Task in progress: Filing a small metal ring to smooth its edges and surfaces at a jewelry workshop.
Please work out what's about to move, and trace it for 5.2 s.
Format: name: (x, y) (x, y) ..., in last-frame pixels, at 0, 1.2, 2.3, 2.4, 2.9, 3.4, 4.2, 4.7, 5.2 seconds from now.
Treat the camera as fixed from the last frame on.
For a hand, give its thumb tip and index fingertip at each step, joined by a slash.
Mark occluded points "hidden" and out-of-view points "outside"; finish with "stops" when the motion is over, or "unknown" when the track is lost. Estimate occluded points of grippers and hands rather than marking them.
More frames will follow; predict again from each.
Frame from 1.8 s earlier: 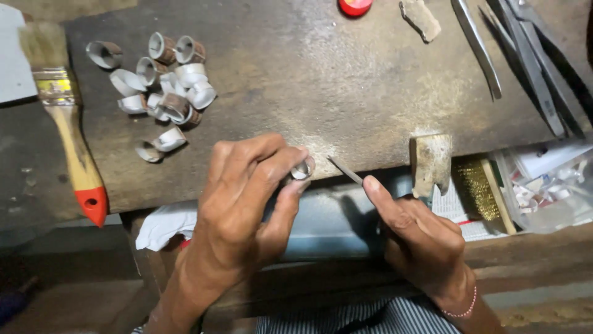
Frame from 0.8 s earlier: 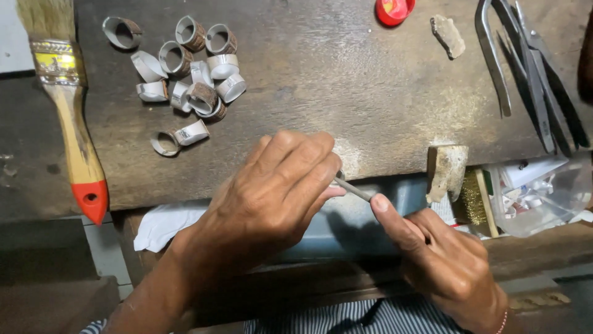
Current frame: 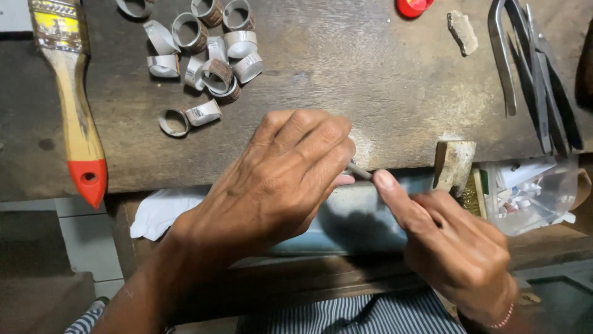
metal needle file with red handle: (363, 173) (355, 165) (359, 170) (373, 179) (376, 180) (368, 182) (390, 177) (359, 168) (397, 189)
left hand: (358, 171)/(343, 155) (350, 171)/(342, 160) (354, 161)/(345, 160) (350, 159)/(343, 160) (353, 156)/(348, 156) (351, 157)/(342, 163) (369, 174)/(351, 153) (356, 169)/(345, 156) (345, 173)/(350, 156)
right hand: (437, 204)/(383, 182) (410, 191)/(367, 168) (411, 182)/(369, 171) (438, 204)/(392, 190) (445, 205)/(395, 191) (433, 214)/(387, 192) (439, 206)/(421, 188) (417, 195)/(382, 170) (400, 184)/(360, 165)

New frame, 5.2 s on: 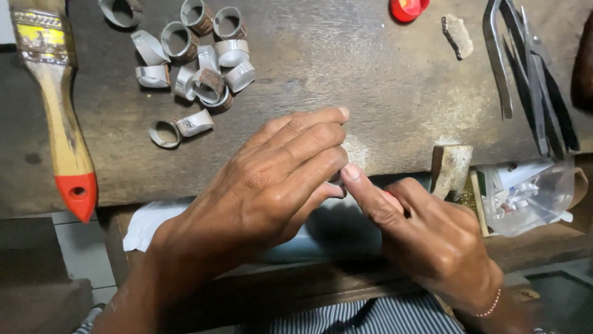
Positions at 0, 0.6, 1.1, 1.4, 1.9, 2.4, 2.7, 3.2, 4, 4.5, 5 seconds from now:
metal needle file with red handle: (389, 198) (346, 170) (350, 179) (348, 181) (348, 165) (348, 172) (363, 182) (360, 182) (361, 176) (363, 182) (360, 185)
left hand: (337, 182)/(340, 167) (341, 181)/(344, 171) (347, 184)/(335, 172) (348, 184)/(338, 168) (347, 180)/(345, 164) (350, 181)/(338, 166) (347, 177)/(337, 157) (346, 181)/(336, 165) (347, 180)/(340, 158) stops
right hand: (392, 192)/(352, 174) (389, 200)/(363, 174) (412, 203)/(366, 183) (420, 208)/(371, 189) (394, 196)/(362, 173) (408, 205)/(372, 180) (436, 210)/(390, 192) (418, 214)/(385, 191) (443, 201)/(383, 185) (448, 207)/(387, 191) (430, 207)/(381, 195)

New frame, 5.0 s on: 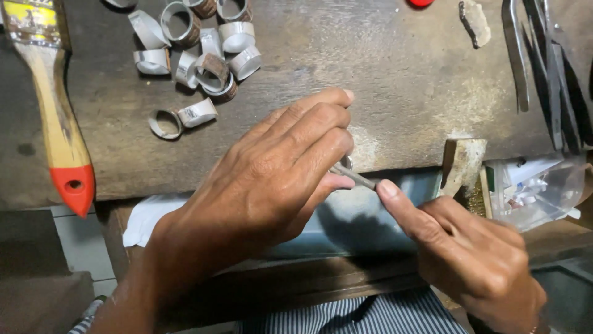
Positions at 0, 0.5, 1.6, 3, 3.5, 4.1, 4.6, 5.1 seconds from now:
small silver ring: (343, 164) (338, 167) (343, 167) (340, 166) (341, 168) (338, 170) (339, 176) (344, 168)
metal needle file with red handle: (361, 180) (402, 194) (348, 168) (347, 176) (347, 177) (381, 161) (382, 174) (364, 180)
right hand: (434, 203)/(384, 190) (402, 183)/(361, 162) (402, 187)/(364, 174) (423, 192)/(366, 180) (425, 196)/(361, 181) (442, 208)/(408, 179) (437, 210)/(411, 188) (418, 218)/(392, 188)

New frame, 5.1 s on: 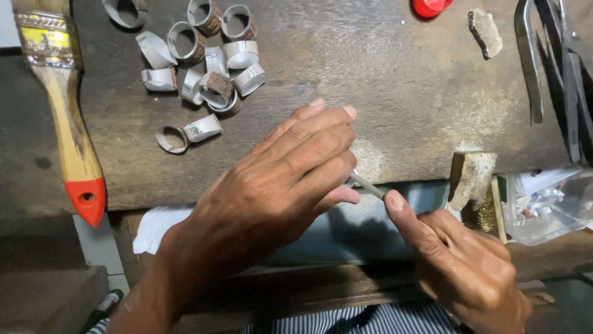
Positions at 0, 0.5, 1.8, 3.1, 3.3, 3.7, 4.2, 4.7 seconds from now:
small silver ring: (350, 180) (348, 183) (341, 182) (353, 196) (349, 193) (364, 208) (351, 188) (334, 180)
metal needle file with red handle: (372, 188) (359, 183) (351, 180) (421, 201) (392, 185) (439, 214) (427, 206) (391, 186)
left hand: (360, 192)/(347, 172) (351, 194)/(355, 170) (351, 183)/(348, 178) (365, 214)/(362, 182) (361, 206)/(358, 176) (374, 231)/(378, 192) (352, 216)/(350, 168) (331, 207)/(334, 150)
right hand: (427, 228)/(400, 199) (406, 215)/(379, 187) (412, 210)/(368, 189) (434, 222)/(455, 222) (406, 215)/(421, 195) (450, 227)/(474, 232) (438, 223)/(453, 221) (407, 209)/(412, 186)

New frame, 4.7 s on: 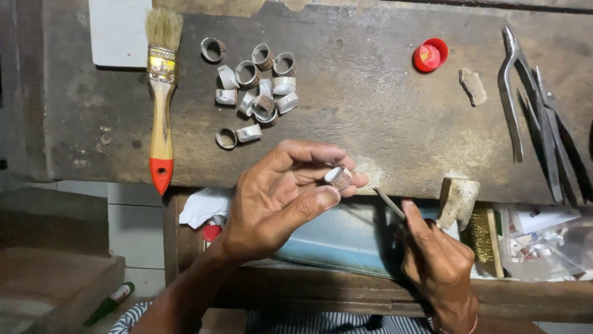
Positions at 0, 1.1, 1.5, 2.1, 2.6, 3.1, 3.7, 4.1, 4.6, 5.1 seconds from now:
metal needle file with red handle: (393, 206) (384, 192) (369, 205) (367, 207) (349, 184) (354, 191) (351, 188) (364, 202) stops
left hand: (333, 197)/(340, 158) (357, 194)/(354, 164) (354, 192)/(346, 182) (351, 188)/(345, 176) (347, 189)/(337, 178) (349, 203)/(333, 185) (351, 192)/(338, 182) (348, 201)/(339, 176) (349, 200)/(340, 177) (350, 196)/(343, 177)
right hand: (405, 228)/(410, 208) (412, 231)/(401, 208) (410, 240)/(391, 215) (416, 252)/(386, 213) (392, 214)/(360, 186) (396, 225)/(370, 196) (391, 220)/(366, 192) (409, 240)/(383, 207) (412, 240)/(382, 212) (406, 236)/(383, 208)

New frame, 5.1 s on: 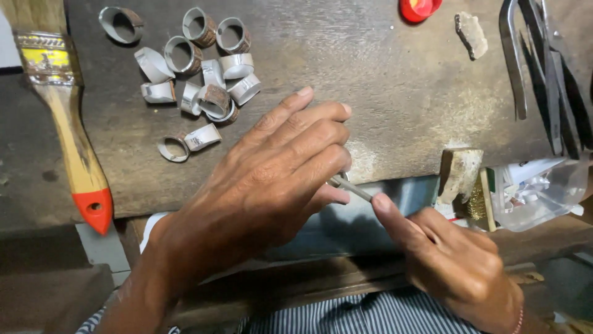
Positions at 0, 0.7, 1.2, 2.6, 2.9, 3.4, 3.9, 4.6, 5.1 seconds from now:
metal needle file with red handle: (359, 192) (395, 198) (345, 173) (356, 185) (371, 185) (372, 192) (371, 189) (406, 198) (346, 169)
left hand: (345, 194)/(334, 176) (347, 187)/(335, 172) (357, 191)/(337, 175) (346, 192)/(341, 172) (342, 192)/(338, 171) (351, 193)/(341, 175) (349, 193)/(342, 173) (345, 187)/(345, 168) (341, 183)/(343, 164)
right hand: (413, 225)/(385, 200) (375, 189)/(354, 172) (383, 188)/(357, 175) (417, 218)/(382, 192) (451, 208)/(400, 190) (460, 220)/(401, 200) (437, 222)/(401, 198) (413, 184)/(363, 175) (410, 181)/(369, 178)

